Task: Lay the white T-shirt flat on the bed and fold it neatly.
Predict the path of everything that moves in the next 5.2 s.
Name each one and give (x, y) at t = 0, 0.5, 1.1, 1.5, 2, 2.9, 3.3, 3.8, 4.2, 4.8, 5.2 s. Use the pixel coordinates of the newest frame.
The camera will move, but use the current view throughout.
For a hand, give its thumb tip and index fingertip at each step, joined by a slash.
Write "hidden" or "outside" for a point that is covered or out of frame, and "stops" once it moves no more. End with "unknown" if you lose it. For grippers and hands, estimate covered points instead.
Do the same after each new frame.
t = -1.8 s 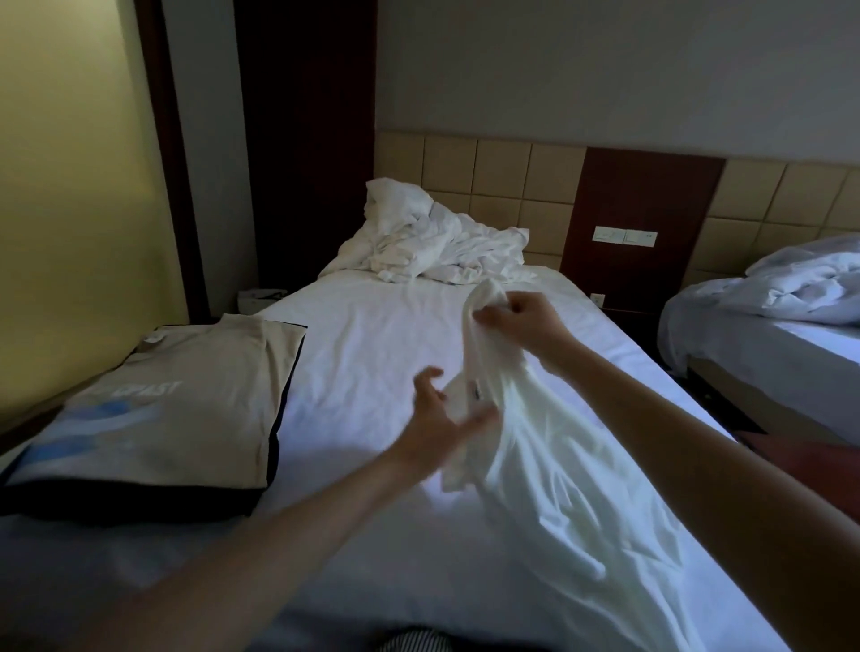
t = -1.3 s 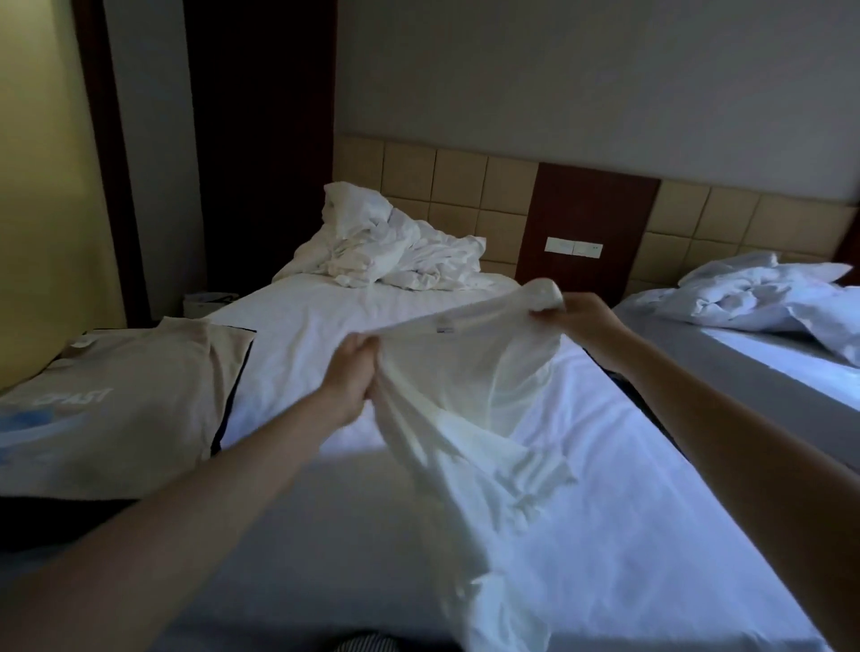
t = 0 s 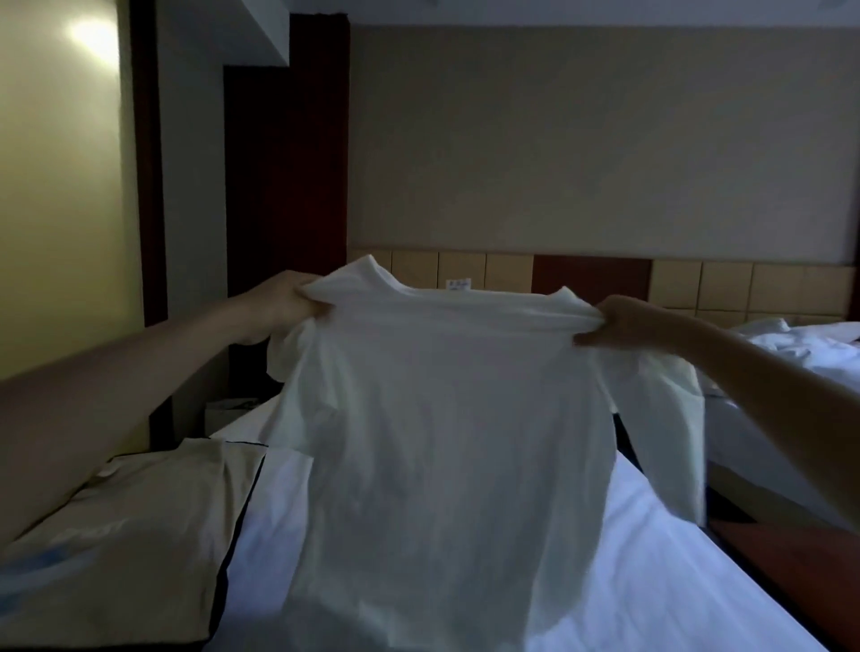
white T-shirt: (457, 450) (458, 490) (441, 513) (457, 501) (458, 471) (448, 396) (437, 489) (440, 526) (437, 547) (439, 582) (448, 572)
left hand: (343, 305)/(350, 306) (352, 373)/(339, 375) (365, 400)/(348, 403) (358, 435)/(344, 414) (369, 417)/(361, 408) (381, 399)/(376, 384) (369, 551)/(378, 525) (349, 617)/(355, 600) (327, 639)/(341, 639) (297, 633)/(300, 618) (300, 580)/(283, 561)
right hand: (575, 340)/(581, 343) (571, 403)/(580, 381) (567, 420)/(574, 416) (573, 455)/(564, 427) (561, 429)/(565, 427) (513, 406)/(520, 378) (525, 551)/(518, 535) (548, 619)/(534, 587) (566, 637)/(570, 627) outside outside

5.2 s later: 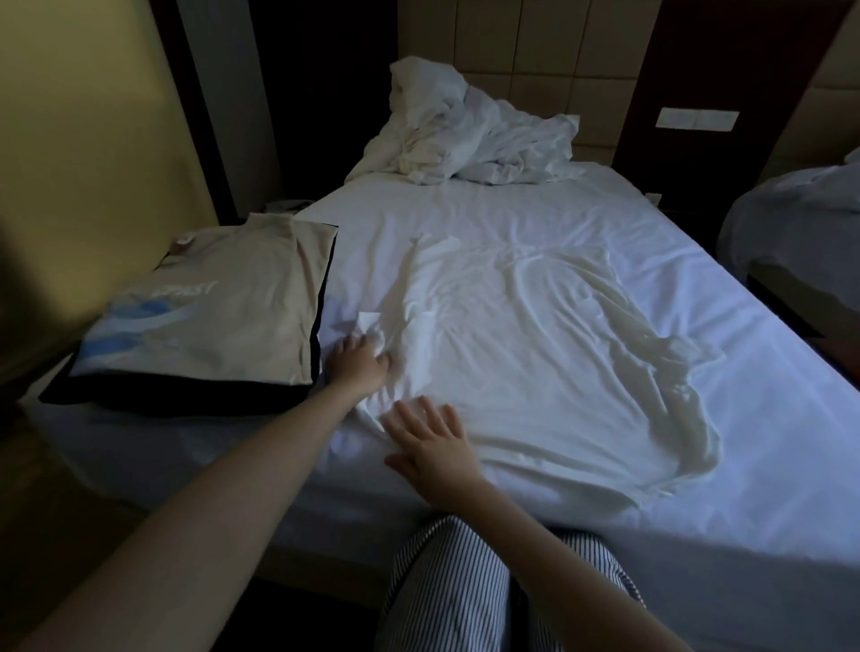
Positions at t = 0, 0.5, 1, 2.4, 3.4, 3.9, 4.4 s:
left hand: (384, 351)/(366, 335) (366, 327)/(361, 324) (459, 279)/(468, 282) (467, 314)/(452, 319) (554, 401)/(549, 370) (720, 363)/(712, 357) (721, 346)/(720, 351)
right hand: (389, 456)/(383, 427) (410, 452)/(397, 449) (407, 503)/(401, 462) (522, 353)/(521, 368) (665, 401)/(672, 384) (724, 427)/(696, 422) (727, 425)/(704, 422)

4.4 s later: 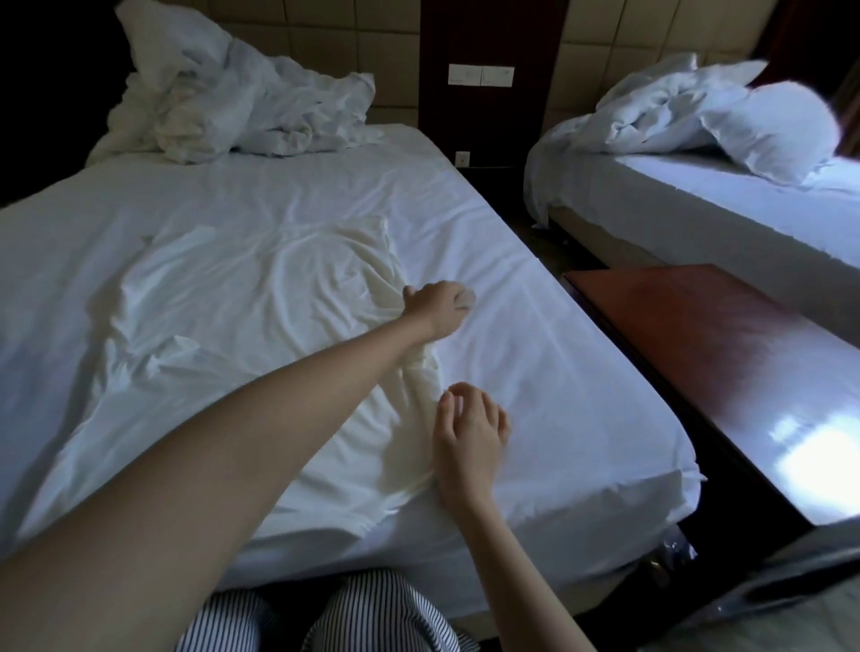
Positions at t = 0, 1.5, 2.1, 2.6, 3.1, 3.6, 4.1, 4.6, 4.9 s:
white T-shirt: (262, 356) (250, 367) (248, 364) (247, 368) (252, 364) (255, 361) (255, 367) (244, 371) (236, 391)
left hand: (462, 306)/(463, 311) (363, 390)/(338, 378) (337, 348)/(339, 330) (311, 345)/(311, 346) (358, 342)/(341, 341) (357, 301)/(363, 298) (340, 347)/(315, 333) (309, 390)/(295, 353) (171, 497)/(175, 467)
right hand: (451, 397)/(447, 393) (415, 405)/(419, 381) (440, 427)/(414, 384) (427, 445)/(406, 414) (343, 408)/(348, 359) (342, 404)/(345, 358) (345, 408)/(341, 370) (331, 426)/(327, 392) (368, 536)/(371, 450)

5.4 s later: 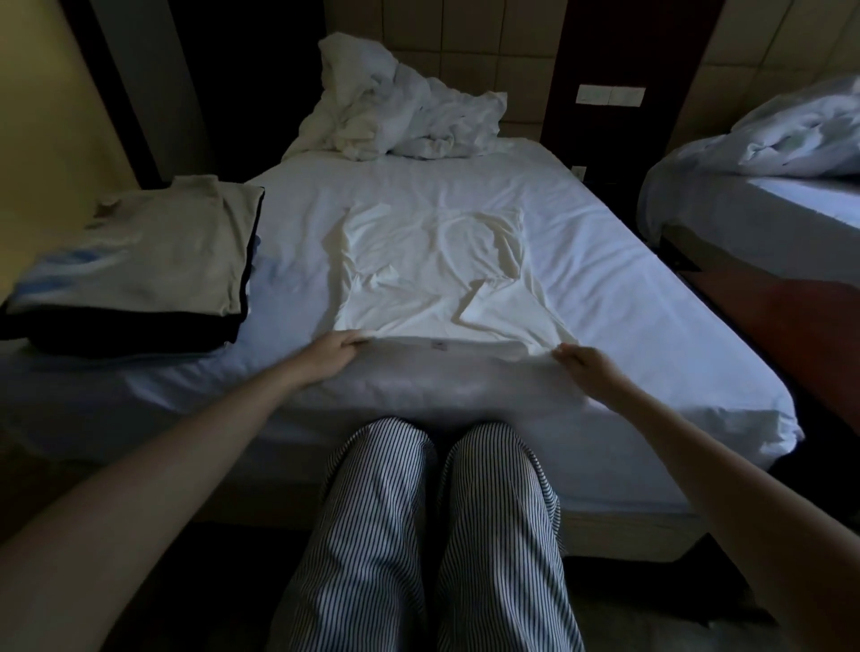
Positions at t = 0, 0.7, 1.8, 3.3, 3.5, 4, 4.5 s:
white T-shirt: (441, 289) (453, 342) (429, 335) (432, 303) (432, 303) (435, 309) (411, 288)
left hand: (357, 344)/(369, 332) (331, 323)/(332, 331) (360, 239)/(347, 236) (427, 298)/(426, 303) (434, 279)/(428, 266) (438, 279)/(419, 259) (419, 219)/(409, 212)
right hand: (556, 353)/(552, 357) (571, 294)/(555, 307) (486, 247)/(491, 245) (404, 364)/(410, 354) (418, 346)/(414, 352) (416, 343)/(400, 351) (455, 303)/(442, 311)

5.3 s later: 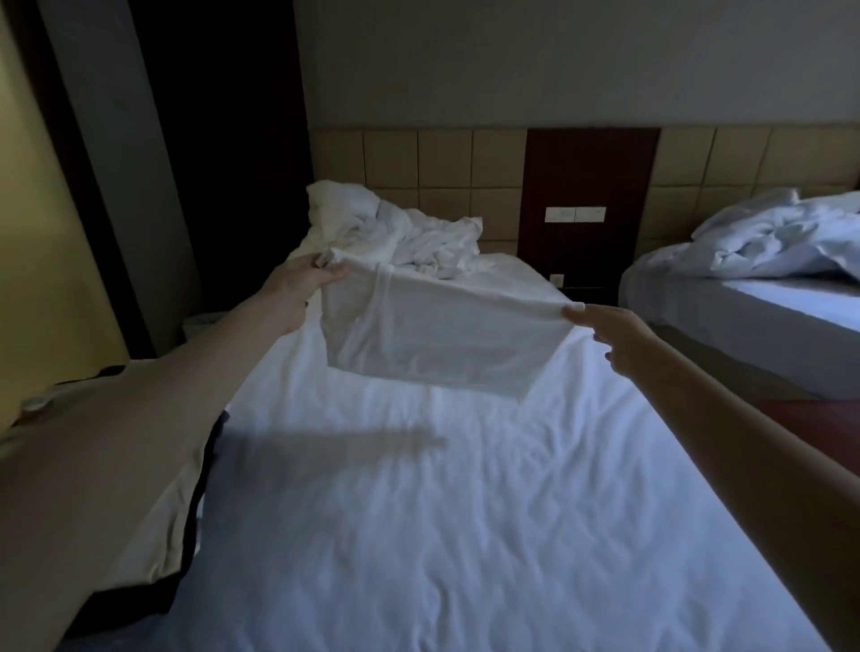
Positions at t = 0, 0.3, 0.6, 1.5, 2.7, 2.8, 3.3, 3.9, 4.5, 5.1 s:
white T-shirt: (437, 329) (448, 478) (442, 486) (440, 497) (440, 497) (440, 497) (432, 492) (418, 576) (359, 581) (39, 483)
left hand: (352, 269)/(339, 256) (338, 499)/(344, 508) (320, 521)/(313, 529) (450, 460)/(448, 438) (422, 510)/(427, 525) (419, 543)/(422, 582) (444, 483)/(444, 506) (356, 529)/(342, 510) (291, 493)/(295, 454) outside
right hand: (560, 307)/(568, 308) (569, 500)/(589, 529) (578, 524)/(592, 536) (477, 467)/(465, 444) (451, 508)/(444, 493) (451, 468)/(447, 463) (420, 456)/(439, 438) (442, 517)/(465, 494) (402, 494)/(394, 447) (156, 417)/(196, 373)

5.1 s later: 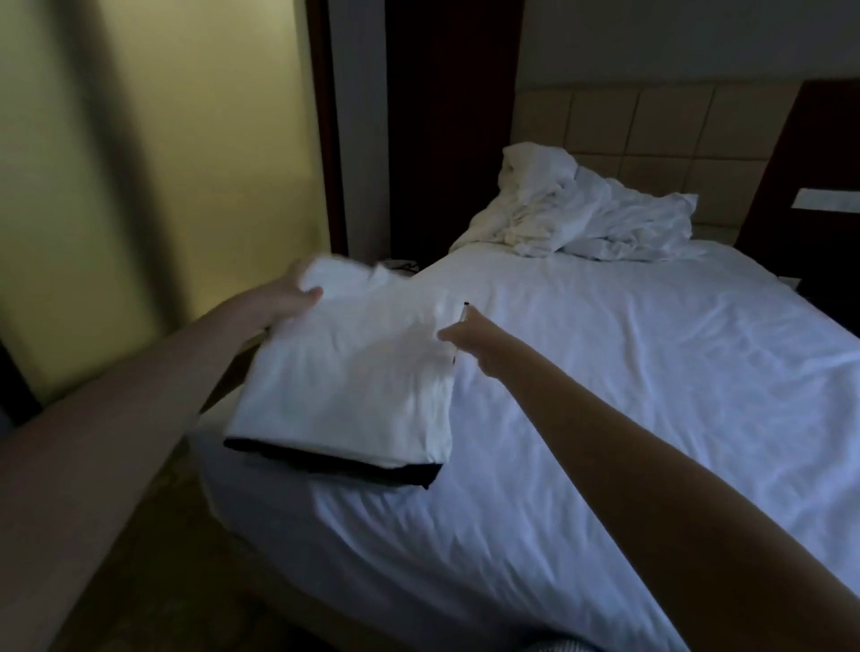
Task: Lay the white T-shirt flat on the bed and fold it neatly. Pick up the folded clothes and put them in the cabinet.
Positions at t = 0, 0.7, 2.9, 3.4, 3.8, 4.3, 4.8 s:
white T-shirt: (356, 363) (359, 393) (364, 383) (371, 340) (358, 312) (364, 331) (374, 343)
stack of folded clothes: (349, 460) (349, 460) (366, 389) (382, 346) (358, 309) (367, 331) (378, 345)
left hand: (327, 285)/(305, 262) (369, 337)/(363, 323) (337, 332)/(330, 369) (396, 290)/(385, 308) (335, 268)/(309, 265) (307, 298)/(311, 346) (304, 336)/(313, 357)
right hand: (434, 335)/(455, 306) (362, 367)/(388, 339) (401, 341)/(416, 365) (404, 336)/(421, 379) (432, 332)/(518, 335) (427, 323)/(463, 338) (427, 311)/(448, 342)

